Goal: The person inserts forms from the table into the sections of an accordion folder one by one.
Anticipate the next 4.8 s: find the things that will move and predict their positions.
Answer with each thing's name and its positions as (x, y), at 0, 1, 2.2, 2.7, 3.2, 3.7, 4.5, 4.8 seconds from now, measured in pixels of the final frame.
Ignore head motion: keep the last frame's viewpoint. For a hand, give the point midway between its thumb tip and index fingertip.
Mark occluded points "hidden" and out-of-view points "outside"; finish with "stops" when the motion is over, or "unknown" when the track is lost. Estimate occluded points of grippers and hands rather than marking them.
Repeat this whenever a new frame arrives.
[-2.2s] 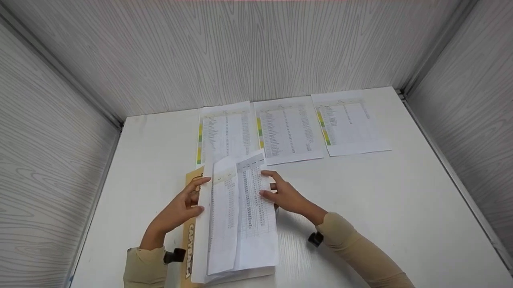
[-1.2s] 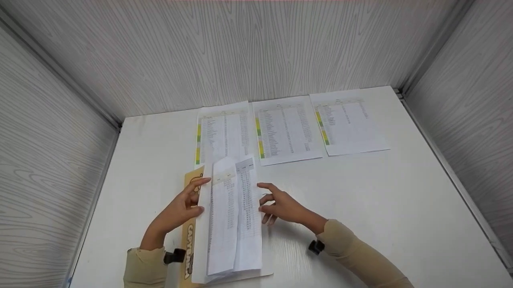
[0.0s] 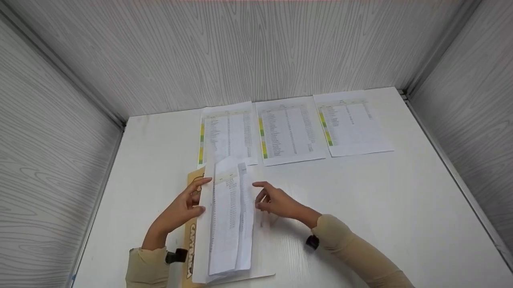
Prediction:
printed paper form: (289, 130) (289, 130) (300, 147) (300, 146) (300, 158) (304, 174) stops
right hand: (251, 190) (297, 159) (312, 179) (309, 164) (310, 179) (319, 190) (320, 170) (320, 170)

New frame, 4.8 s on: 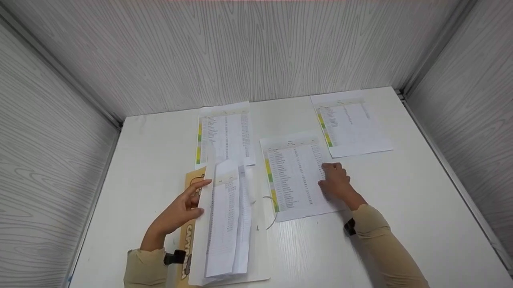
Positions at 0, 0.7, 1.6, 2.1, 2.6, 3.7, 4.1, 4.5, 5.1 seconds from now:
printed paper form: (301, 174) (301, 173) (315, 156) (293, 160) (281, 165) (274, 199) (274, 207) (271, 209) (266, 205)
left hand: (205, 192) (203, 192) (200, 192) (197, 191) stops
right hand: (318, 169) (319, 166) (336, 152) (314, 156) (300, 161) (295, 189) (294, 195) (292, 198) (287, 193)

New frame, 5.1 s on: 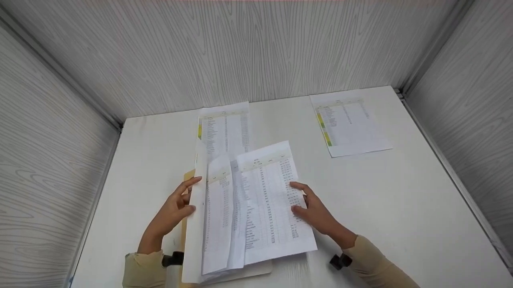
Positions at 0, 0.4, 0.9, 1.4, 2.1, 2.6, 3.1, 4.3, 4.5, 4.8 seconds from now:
printed paper form: (265, 204) (259, 209) (254, 212) (254, 212) (250, 212) (248, 215) stops
right hand: (286, 192) (273, 196) (268, 195) (262, 192) (254, 193) (249, 196) (248, 198) (267, 185) (277, 178) (296, 164)

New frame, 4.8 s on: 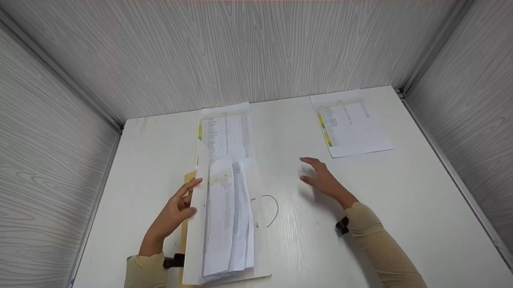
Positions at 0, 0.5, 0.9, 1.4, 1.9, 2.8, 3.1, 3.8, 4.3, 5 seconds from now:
printed paper form: (351, 123) (351, 123) (351, 123) (351, 123) (349, 131) (343, 138) (344, 138) (338, 155) (331, 168) (330, 169)
right hand: (297, 164) (321, 155) (332, 154) (333, 158) (330, 169) (330, 157) (330, 159) (324, 179) (317, 194) (340, 169)

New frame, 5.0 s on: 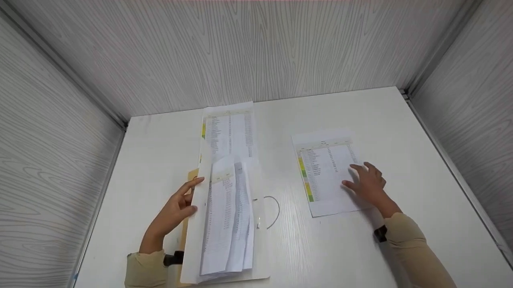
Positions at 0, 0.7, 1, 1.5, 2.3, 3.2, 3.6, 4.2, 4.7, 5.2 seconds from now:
tan and cream accordion folder: (223, 219) (224, 219) (224, 218) (222, 217) (218, 212) stops
printed paper form: (333, 170) (334, 170) (334, 171) (334, 171) (335, 170) (332, 176) (337, 175) (345, 170) (336, 162) (317, 157)
right hand: (343, 170) (359, 165) (357, 166) (357, 167) (351, 168) (350, 168) (354, 167) (365, 160) (358, 156) (339, 152)

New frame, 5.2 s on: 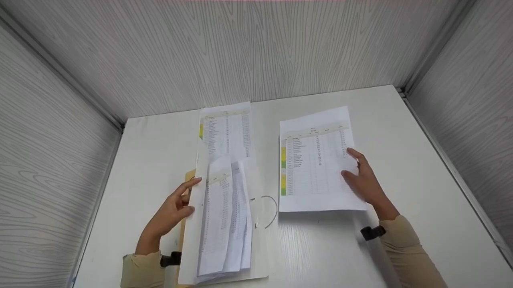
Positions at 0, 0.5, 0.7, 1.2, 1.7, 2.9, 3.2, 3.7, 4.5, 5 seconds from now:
printed paper form: (319, 160) (302, 161) (298, 164) (286, 174) (283, 189) (278, 205) (281, 205) (278, 206) (274, 209) (267, 207)
right hand: (342, 155) (324, 158) (318, 160) (307, 167) (302, 180) (298, 193) (300, 193) (297, 194) (293, 196) (280, 197)

